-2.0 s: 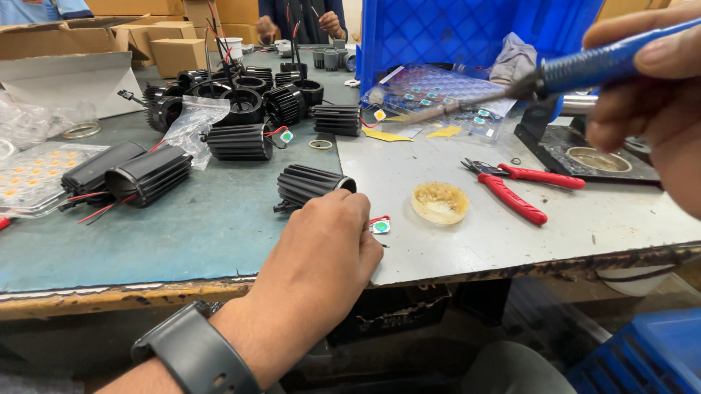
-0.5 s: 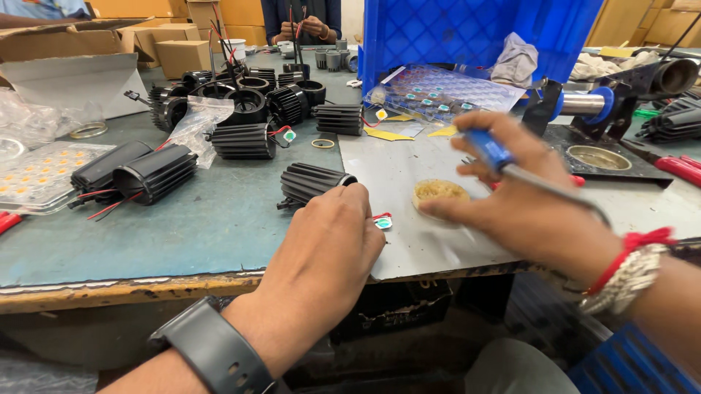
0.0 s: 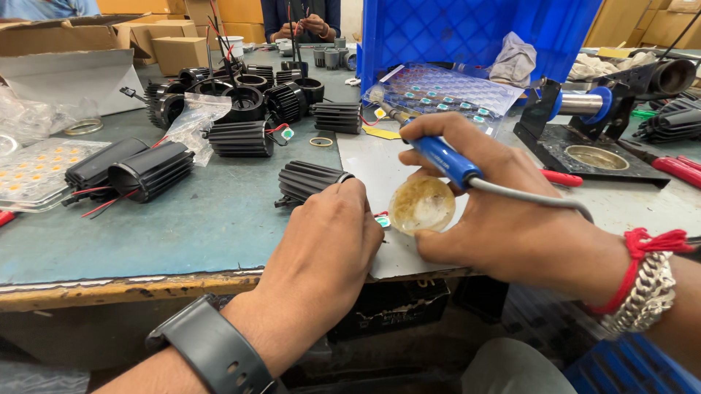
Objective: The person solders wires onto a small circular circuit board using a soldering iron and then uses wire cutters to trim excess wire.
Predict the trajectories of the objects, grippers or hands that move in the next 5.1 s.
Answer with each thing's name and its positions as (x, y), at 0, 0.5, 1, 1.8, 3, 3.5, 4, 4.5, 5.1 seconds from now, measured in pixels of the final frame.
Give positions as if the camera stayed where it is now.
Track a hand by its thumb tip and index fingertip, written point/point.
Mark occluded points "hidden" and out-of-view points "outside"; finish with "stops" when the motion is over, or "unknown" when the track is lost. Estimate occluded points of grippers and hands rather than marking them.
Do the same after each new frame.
blue soldering iron: (436, 152) (417, 155) (422, 157) (442, 155) (404, 157) (467, 114) (538, 60) (511, 112) (406, 162)
round tub of yellow flux: (422, 206) (411, 208) (418, 213) (428, 217) (400, 217) (436, 166) (448, 187) stops
right hand: (420, 233)/(411, 133) (404, 236)/(393, 134) (409, 243)/(397, 143) (423, 246)/(419, 142) (393, 248)/(384, 144) (418, 195)/(448, 96) (535, 79)/(532, 48) (464, 163)/(477, 95) (388, 221)/(376, 152)

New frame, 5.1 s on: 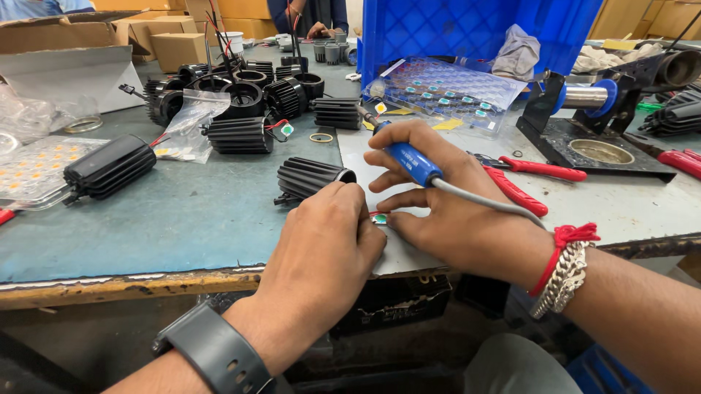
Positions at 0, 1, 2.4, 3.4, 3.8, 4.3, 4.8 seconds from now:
blue soldering iron: (405, 155) (403, 163) (408, 158) (573, 120) (553, 136) (553, 134) (548, 141)
right hand: (387, 216)/(374, 145) (385, 214)/(377, 147) (384, 211)/(378, 143) (616, 126)/(589, 99) (579, 141)/(554, 115) (588, 142)/(557, 117) (578, 155)/(546, 122)

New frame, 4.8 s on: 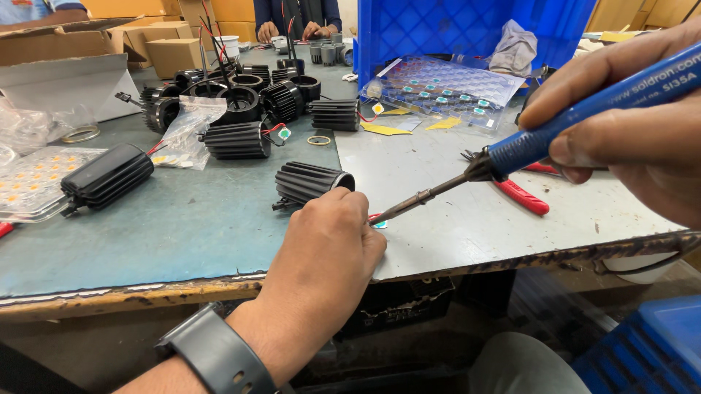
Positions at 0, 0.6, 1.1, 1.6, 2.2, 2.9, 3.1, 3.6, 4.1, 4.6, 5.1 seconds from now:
blue soldering iron: (539, 141) (557, 120) (543, 139) (536, 147) (518, 78) (397, 158) stops
left hand: (378, 230)/(357, 237) (375, 229)/(355, 234) (375, 230)/(356, 237) (375, 231)/(356, 237) (370, 227)/(352, 236) (371, 228)/(373, 227) (375, 233)/(370, 237) (365, 232)/(364, 230) (363, 231)/(368, 230) (361, 234)/(353, 228) (362, 233)/(359, 226)
right hand: (568, 155)/(536, 123) (592, 122)/(573, 95) (581, 149)/(549, 119) (568, 158)/(536, 131) (525, 79)/(507, 61) (379, 216)/(371, 155) stops

